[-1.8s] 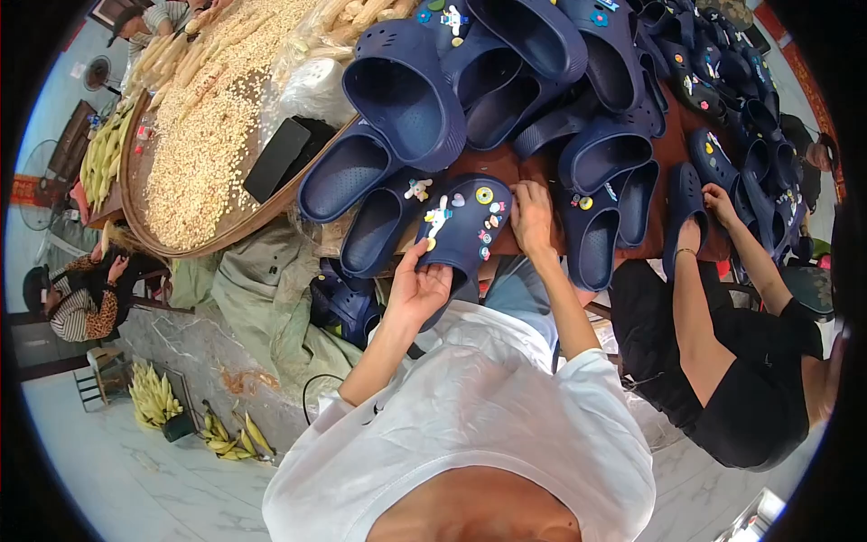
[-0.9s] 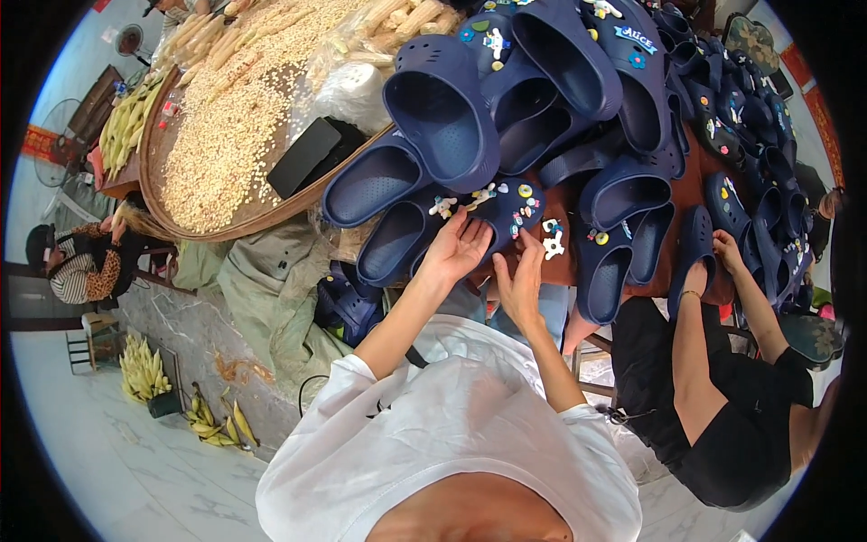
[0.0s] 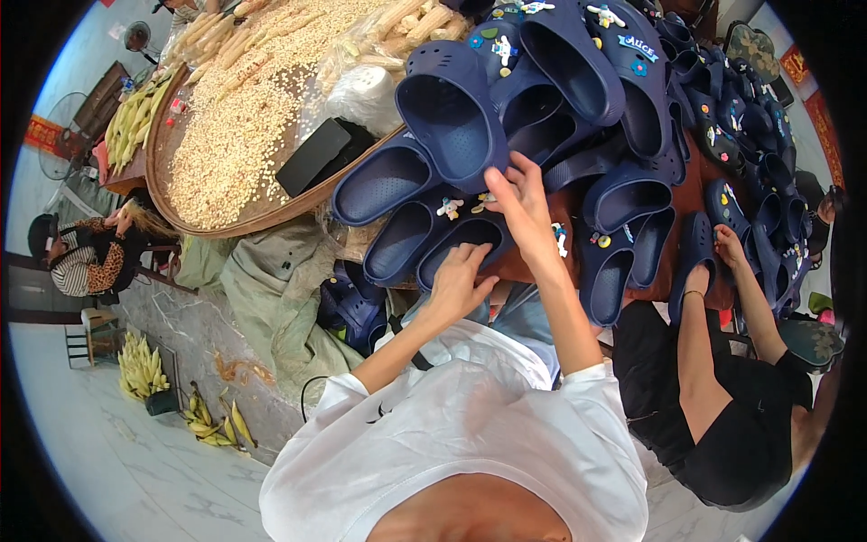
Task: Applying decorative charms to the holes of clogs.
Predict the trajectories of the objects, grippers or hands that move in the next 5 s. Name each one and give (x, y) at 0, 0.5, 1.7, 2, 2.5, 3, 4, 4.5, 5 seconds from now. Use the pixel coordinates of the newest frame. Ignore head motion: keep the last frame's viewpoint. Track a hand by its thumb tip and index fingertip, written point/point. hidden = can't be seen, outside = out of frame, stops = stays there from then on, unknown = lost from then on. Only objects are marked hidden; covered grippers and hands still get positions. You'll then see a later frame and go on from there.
navy clog with many colorful charms: (467, 244) (469, 241) (457, 112) (451, 102) (463, 137) stops
navy clog: (451, 115) (501, 123) (517, 256) (513, 260) (504, 270) (489, 249) hidden hidden hidden
white bunny charm with blue outfit: (561, 244) (561, 244) (561, 244) (561, 244) (561, 244) (561, 244) (554, 229) (513, 246) (513, 264)
left hand: (492, 276)/(489, 246) (488, 269)/(488, 250) (492, 117)/(466, 101) (488, 95)/(462, 81) (461, 114)/(437, 76) (490, 278)/(488, 255) unknown
right hand: (487, 173)/(511, 154) (553, 217)/(545, 183) (536, 347)/(538, 311) (523, 351)/(536, 314) (487, 352)/(499, 321) (464, 336)/(472, 303) (550, 236)/(558, 228) (512, 269)/(519, 252) (511, 274)/(521, 256)

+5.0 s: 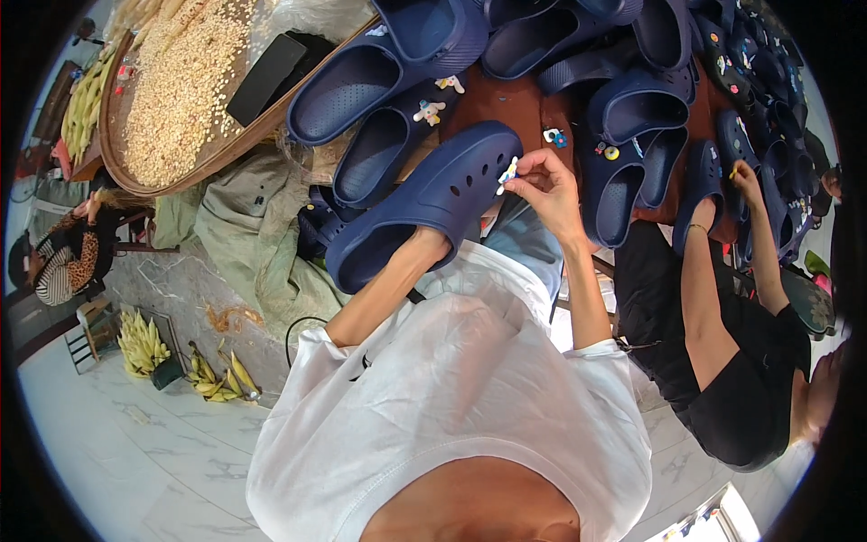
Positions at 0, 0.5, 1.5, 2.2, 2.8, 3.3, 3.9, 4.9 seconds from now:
white bunny charm with blue outfit: (508, 175) (505, 185) hidden (496, 140) (501, 143) (508, 140) (499, 135) (497, 119)
small cream cup charm: (551, 134) (551, 134) (546, 133) (492, 191) (490, 196) (487, 192) (487, 188) (499, 173)
blue flower charm: (559, 141) (559, 141) (559, 141) (559, 141) (559, 141) (559, 141) (559, 141) (491, 190)
right hand: (506, 186)/(517, 165) (502, 194)/(508, 147) (546, 136)/(552, 129) (500, 192)/(495, 181) (500, 192)/(499, 185) (495, 187)/(500, 180) (548, 161)/(547, 146) (490, 201)/(496, 191)

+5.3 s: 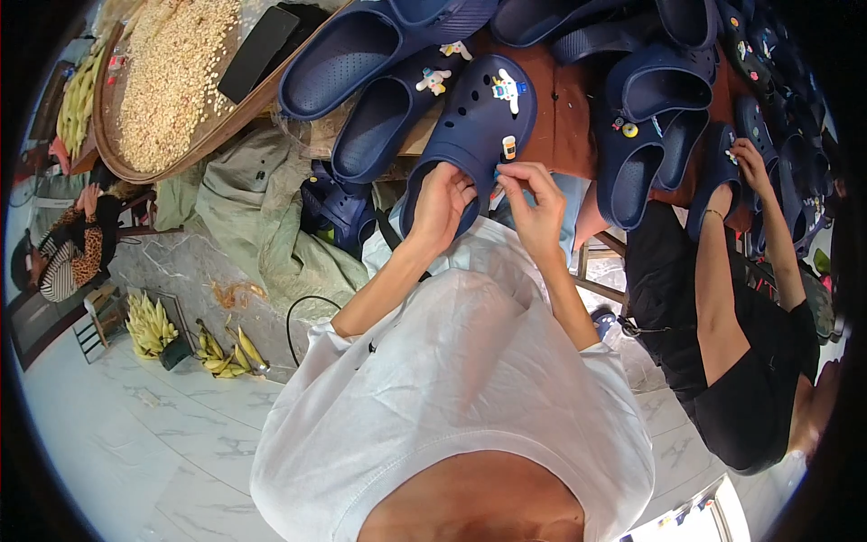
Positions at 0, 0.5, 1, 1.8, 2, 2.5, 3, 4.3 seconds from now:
navy clog: (470, 144) (468, 145) (472, 141) (472, 136) (470, 138) (485, 126) (483, 124) (480, 133)
navy clog: hidden hidden hidden outside outside outside outside (613, 52)
white bunny charm with blue outfit: (508, 89) (514, 97) (527, 106) (520, 88) (515, 85) (519, 74) stops
small cream cup charm: (509, 146) (509, 151) (511, 150) (514, 147) (515, 141) (518, 127) (523, 124) (521, 132)
blue flower charm: (496, 173) (497, 177) (487, 179) (495, 165) (499, 159) (502, 146) (506, 144) (510, 153)
left hand: (451, 159)/(472, 151) (497, 185)/(484, 159) (487, 182)/(480, 167) (483, 148)/(485, 134) (480, 138)/(484, 126) (481, 126)/(485, 115) (476, 128)/(482, 121) (466, 129)/(486, 126)
right hand: (503, 178)/(505, 168) (500, 181)/(501, 167) (494, 177)/(509, 165) (525, 102)/(537, 86) (525, 100)/(528, 85) (544, 147)/(548, 131) (557, 146)/(572, 123) (626, 162)/(643, 147)

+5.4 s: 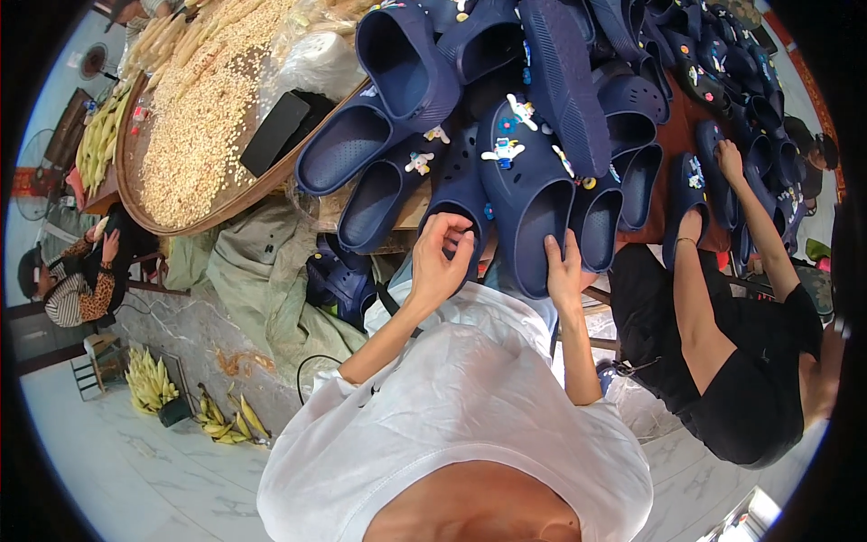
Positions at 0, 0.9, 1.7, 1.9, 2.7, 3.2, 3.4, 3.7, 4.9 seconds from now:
navy clog: (526, 192) (486, 190) (443, 208) (436, 211) (435, 209) (435, 199) (417, 214) (406, 220) (387, 217)
navy clog with yellow round charm: (564, 84) (564, 84) (528, 144) (527, 161) (515, 177) stops
white bunny charm with blue and yellow: (562, 160) (524, 151) (483, 180) (474, 182) (466, 179) (458, 203) (456, 218) (453, 231) hidden
white bunny charm with blue hat: (503, 153) (461, 148) (418, 156) (410, 160) (407, 164) (402, 170) (386, 190) (379, 200) (360, 199)
white long-eared bunny charm: (522, 111) (479, 108) (459, 123) (451, 126) (447, 128) (446, 133) (434, 147) (430, 158) (407, 158)
blue flower charm: (507, 125) (463, 121) (435, 131) (427, 135) (423, 136) (420, 140) (406, 158) (400, 170) (379, 170)
blue flower charm: hidden (498, 113) (479, 130) (472, 131) (469, 132) (469, 141) (458, 158) (452, 173) (429, 170)
small lilac heart charm: (546, 129) (505, 125) (479, 144) (472, 146) (467, 148) (465, 161) (456, 177) (448, 191) (426, 188)
left hand: (469, 235)/(466, 221) (492, 245)/(438, 194) (408, 259)/(393, 197) (404, 260)/(389, 201) (407, 237)/(399, 206) (408, 203)/(434, 187) (417, 228)/(430, 208) (406, 242)/(407, 221) (387, 239)/(392, 223)
right hand: (549, 236)/(553, 224) (523, 233)/(523, 218) (525, 185)/(537, 190) (524, 209)/(538, 207) (451, 184)/(484, 167) (444, 213)/(476, 191) (438, 225)/(466, 206) (440, 235)/(452, 226) (455, 232)/(451, 208)

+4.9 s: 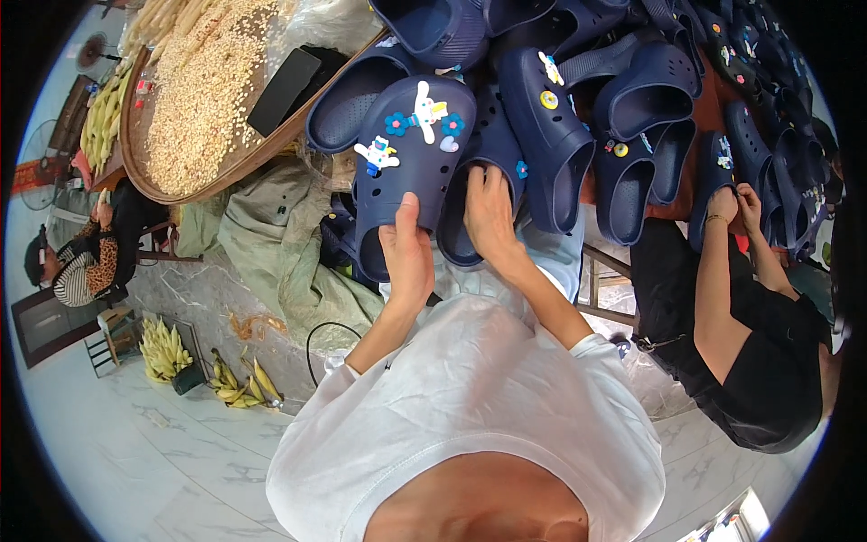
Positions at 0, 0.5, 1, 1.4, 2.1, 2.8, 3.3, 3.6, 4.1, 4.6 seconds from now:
navy clog: (406, 173) (390, 186) (389, 201) (396, 211) (383, 209) (388, 217) (389, 231) (393, 236) (386, 229) (388, 237)
white bunny charm with blue hat: (377, 154) (397, 158) (431, 173) (432, 180) (472, 200) hidden hidden hidden hidden hidden
white long-eared bunny charm: (428, 111) (446, 130) (474, 139) (464, 142) (447, 153) (448, 156) (452, 157) (448, 183) (442, 166) (456, 170)
blue flower charm: (397, 123) (426, 133) (461, 150) (449, 155) (428, 152) (443, 162) (457, 168) (471, 155) hidden hidden
blue flower charm: (452, 125) (465, 144) hidden hidden (456, 165) hidden hidden hidden (453, 179) (453, 178)
small lilac heart charm: (448, 144) (457, 159) hidden hidden (449, 181) hidden hidden hidden (449, 192) (448, 192)
left hand: (406, 197)/(411, 180) (430, 205)/(428, 191) (450, 227)/(429, 200) (433, 238)/(419, 204) (374, 210)/(386, 188) (423, 232)/(406, 199) (431, 247)/(423, 209) (431, 254)/(419, 220) (407, 239)/(402, 212) (423, 259)/(412, 227)
right hand: (478, 191)/(474, 166) (477, 197)/(482, 173) (435, 189)/(472, 152) (420, 198)/(456, 164) (482, 198)/(468, 192) (449, 186)/(470, 165) (446, 175)/(464, 156) (473, 163)/(469, 158) (497, 182)/(479, 179) (447, 182)/(468, 174)

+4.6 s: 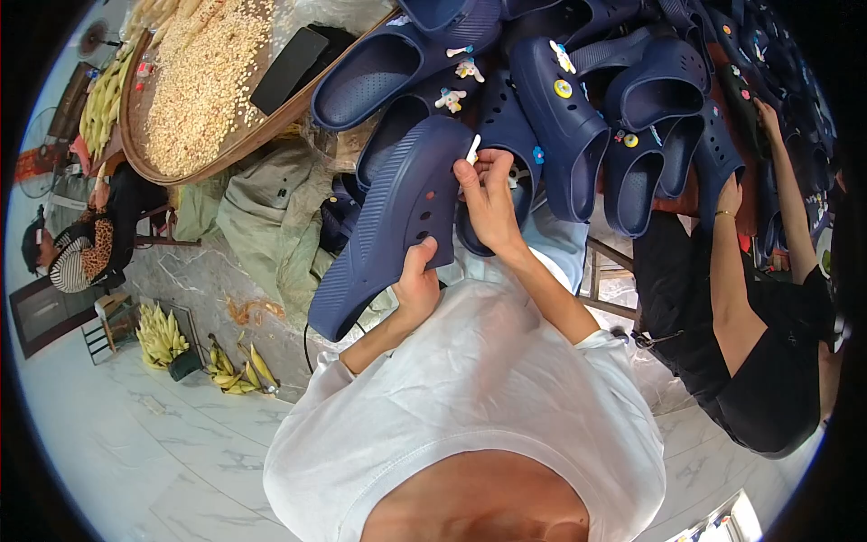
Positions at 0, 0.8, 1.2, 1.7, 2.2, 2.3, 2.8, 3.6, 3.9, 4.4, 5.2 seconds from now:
navy clog: (393, 220) (391, 208) (393, 208) (394, 214) (396, 207) (398, 207) (401, 197) (388, 199) (394, 189) (367, 34) hidden
white long-eared bunny charm: (473, 149) (499, 169) stops
blue flower charm: (462, 160) (463, 158) (467, 160) (471, 167) (475, 172) (476, 175) (480, 186) hidden hidden hidden hidden
left hand: (429, 244)/(418, 210) (403, 222)/(398, 190) (406, 223)/(401, 189) (415, 234)/(410, 198) (414, 224)/(408, 187) (419, 228)/(412, 190) (406, 222)/(410, 186) (387, 218)/(393, 190) (390, 217)/(395, 179) (228, 83)/(272, 42) outside
right hand: (456, 165)/(477, 158) (505, 169)/(488, 165) (507, 166)/(494, 167) (469, 160)/(467, 170) (487, 164)/(467, 169) (473, 169)/(460, 176) (492, 169)/(476, 176) (509, 152)/(496, 152) (493, 164)/(483, 159) (501, 190)/(493, 181) (569, 186)/(566, 178)

